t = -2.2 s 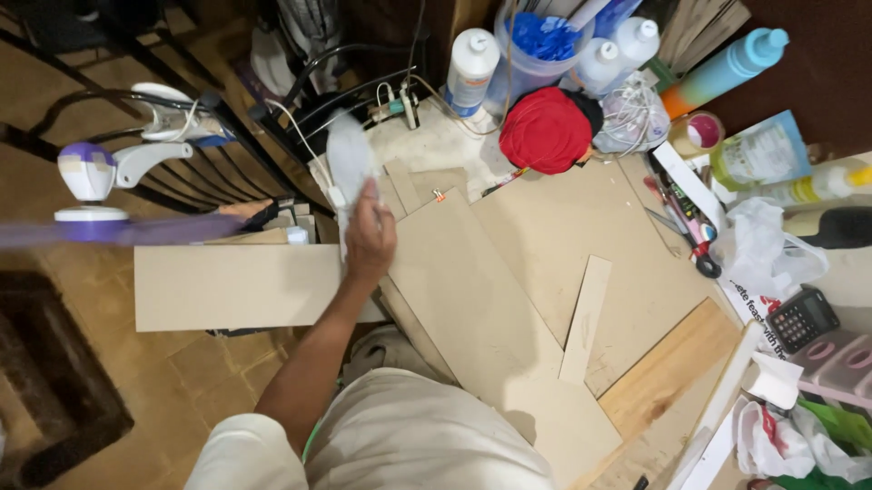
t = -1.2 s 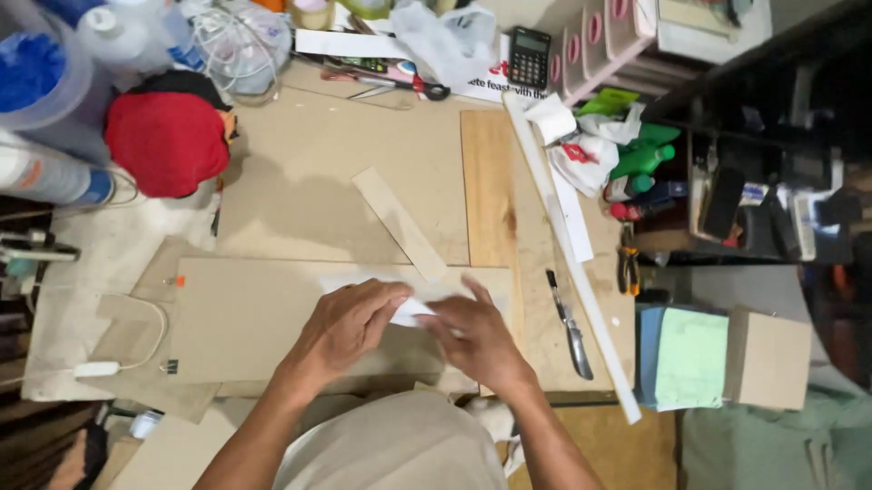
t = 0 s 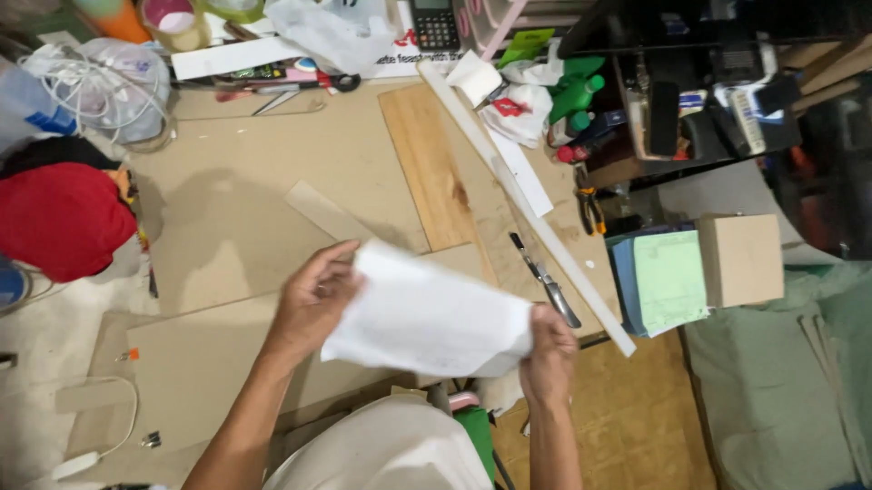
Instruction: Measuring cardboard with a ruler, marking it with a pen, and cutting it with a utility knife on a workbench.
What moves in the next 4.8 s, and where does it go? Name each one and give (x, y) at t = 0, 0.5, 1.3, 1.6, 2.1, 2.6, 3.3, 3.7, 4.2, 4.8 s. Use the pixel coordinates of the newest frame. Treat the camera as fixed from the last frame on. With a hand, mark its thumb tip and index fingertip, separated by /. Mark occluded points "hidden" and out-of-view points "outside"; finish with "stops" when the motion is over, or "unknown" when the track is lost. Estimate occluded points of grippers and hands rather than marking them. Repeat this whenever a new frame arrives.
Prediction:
white paper sheet with handwriting: (429, 316) (465, 298) (463, 336) (443, 315) (441, 314) (443, 315) (447, 307) (446, 307) (447, 289) (438, 286)
narrow cardboard strip: (331, 218) (331, 218) (298, 210) (280, 197) stops
left hand: (365, 286)/(359, 253) (396, 263)/(401, 268) (354, 290)/(361, 264) (409, 285)/(404, 252) (421, 269)/(412, 250) (425, 269)/(416, 251) (429, 270)/(418, 253) (427, 272)/(415, 256) (422, 266)/(415, 249) (420, 266)/(411, 254)
right hand: (539, 313)/(533, 313) (541, 345)/(537, 338) (514, 383)/(512, 382) (498, 366)/(497, 363) (496, 362)/(496, 361) (496, 368)/(496, 367) (498, 356)/(494, 357) (506, 362)/(503, 363) (477, 251)/(478, 236) (474, 250)/(469, 234)

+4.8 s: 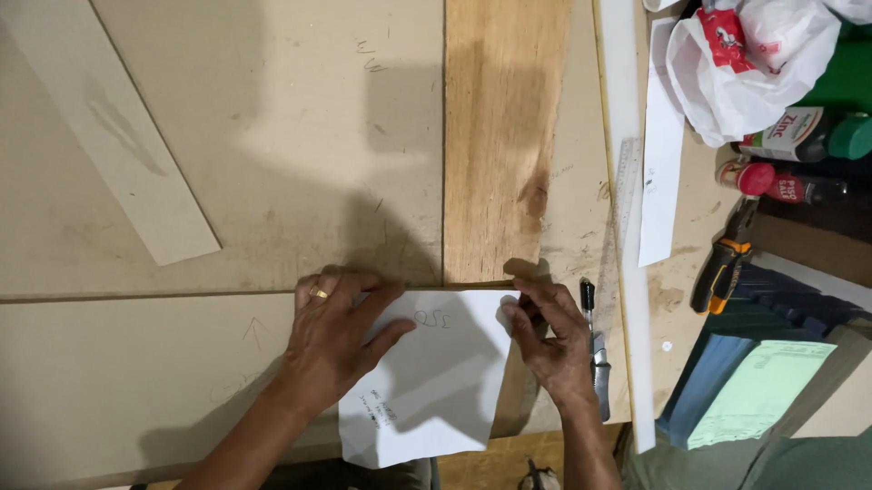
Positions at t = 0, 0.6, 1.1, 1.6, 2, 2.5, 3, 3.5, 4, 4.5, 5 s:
white paper sheet with handwriting: (426, 374) (420, 378) (423, 380) (427, 382) (431, 381) (432, 380) (437, 382) (443, 380) (447, 379) (446, 390) (430, 391)
left hand: (408, 326)/(398, 291) (392, 326)/(382, 295) (353, 316)/(351, 297) (349, 310)/(352, 303) (346, 309)/(358, 307) (338, 311)/(353, 292) (354, 332)/(374, 310) (469, 368)/(469, 300) (472, 398)/(478, 295) (492, 414)/(483, 303) (488, 408)/(494, 309)
right hand: (512, 312)/(515, 284) (515, 299)/(512, 291) (513, 300)/(513, 291) (512, 304)/(511, 295) (511, 305)/(511, 298) (512, 305)/(512, 295) (514, 306)/(513, 296) (520, 299)/(521, 295) (524, 296)/(520, 295) (500, 372)/(525, 329) (492, 415)/(493, 415)

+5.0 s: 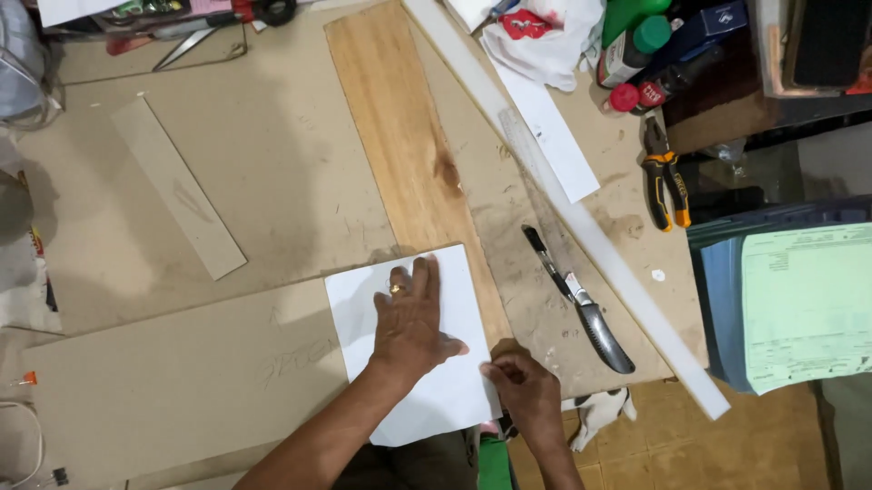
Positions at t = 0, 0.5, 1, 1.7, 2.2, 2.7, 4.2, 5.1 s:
white paper sheet with handwriting: (413, 346) (412, 340) (412, 342) (413, 352) (417, 357) (418, 368) (415, 366) (415, 356)
left hand: (466, 351)/(440, 260) (476, 342)/(456, 259) (472, 360)/(457, 260) (472, 367)/(456, 263) (479, 374)/(460, 258) (477, 381)/(458, 259) (470, 367)/(461, 260) (438, 384)/(420, 292)
right hand: (484, 368)/(488, 370) (491, 380)/(494, 374) (512, 379)/(510, 371) (488, 366)/(490, 365) (508, 401)/(510, 404) (516, 370)/(513, 373) (467, 318)/(465, 284) (465, 302)/(466, 272)

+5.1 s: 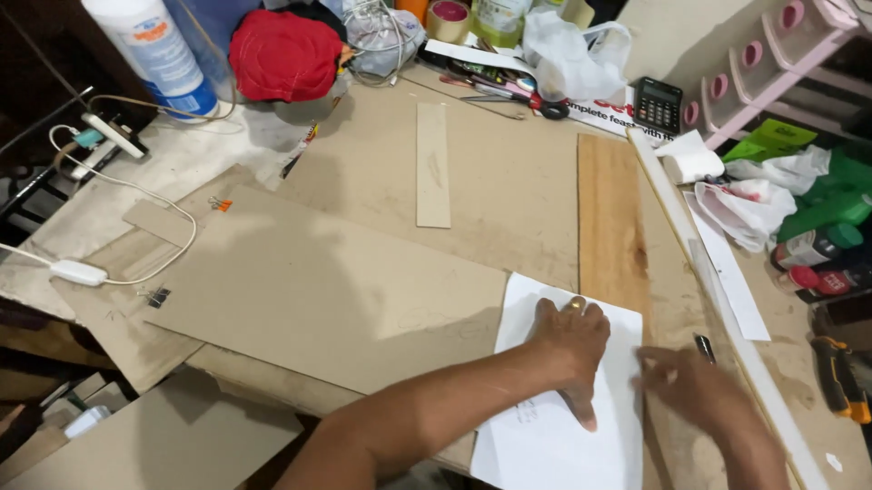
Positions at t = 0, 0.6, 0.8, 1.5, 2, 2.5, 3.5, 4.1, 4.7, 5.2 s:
white paper sheet with handwriting: (563, 397) (566, 373) (564, 382) (559, 391) (556, 393) (560, 373) (568, 342) (571, 318) (566, 331) (569, 324)
narrow cardboard strip: (432, 165) (436, 155) (433, 159) (729, 480) (683, 417) stops
left hand: (593, 435)/(595, 335) (550, 383)/(563, 298) (555, 393)/(578, 296) (587, 438)/(593, 334) (583, 430)/(599, 318) (570, 448)/(588, 324) (541, 343)/(512, 295) (518, 263)/(516, 261) (504, 281)/(514, 264) (502, 279)/(516, 269)
right hand: (634, 369)/(635, 346) (424, 211)/(468, 178) (439, 198)/(452, 197) outside (620, 442)/(614, 397) (596, 356)/(603, 324) (629, 333)/(623, 321) (629, 324)/(625, 313) (628, 332)/(626, 323) (628, 329)/(627, 314)

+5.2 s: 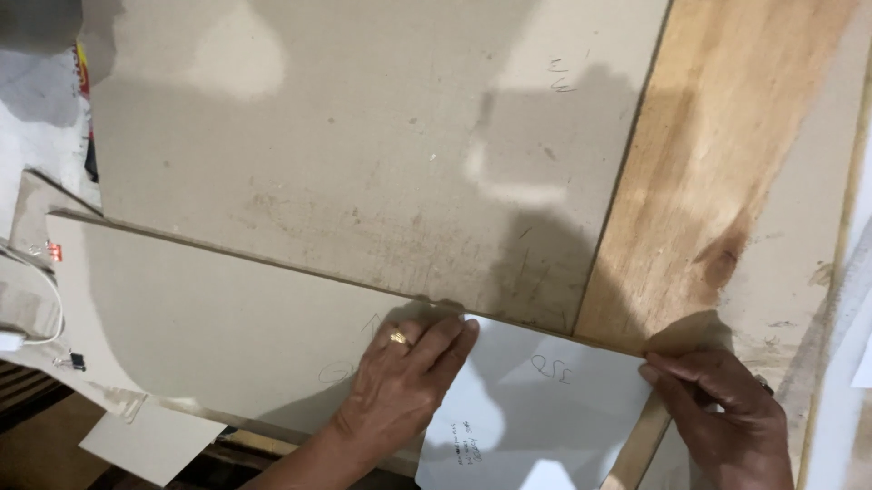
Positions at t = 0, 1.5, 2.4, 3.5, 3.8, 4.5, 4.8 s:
white paper sheet with handwriting: (531, 422) (531, 416) (529, 427) (519, 441) (520, 465) (525, 483) (519, 489)
narrow cardboard strip: outside outside outside outside (671, 480) (635, 461) (576, 421)
left hand: (443, 346)/(470, 324) (471, 350)/(476, 311) (569, 426)/(581, 359) (546, 472)/(581, 378) outside/(563, 421) outside/(598, 415) outside/(613, 429)
right hand: (647, 379)/(653, 360) (651, 374)/(654, 355) (649, 372)/(652, 359) (707, 461)/(725, 432) outside outside outside/(583, 466)

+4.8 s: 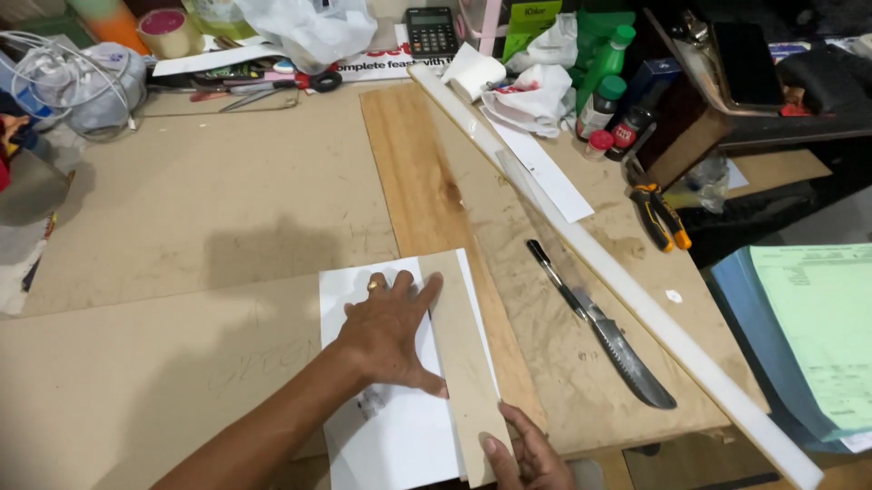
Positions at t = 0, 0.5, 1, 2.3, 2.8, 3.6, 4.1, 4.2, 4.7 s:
narrow cardboard strip: (466, 363) (466, 363) (466, 361) (462, 348) (462, 350) (463, 360) (467, 354) (473, 355) (490, 343)
left hand: (445, 398)/(438, 279) (440, 400)/(444, 280) (441, 398)/(445, 274) (444, 403)/(441, 277) (443, 401)/(441, 276) (446, 397)/(445, 272) (446, 397)/(440, 263) (446, 399)/(432, 259) (433, 403)/(435, 252)
right hand: (487, 439)/(500, 408) (491, 441)/(500, 442) (488, 458)/(493, 445) (453, 473)/(491, 439) (454, 472)/(490, 441) (481, 446)/(487, 439) unknown

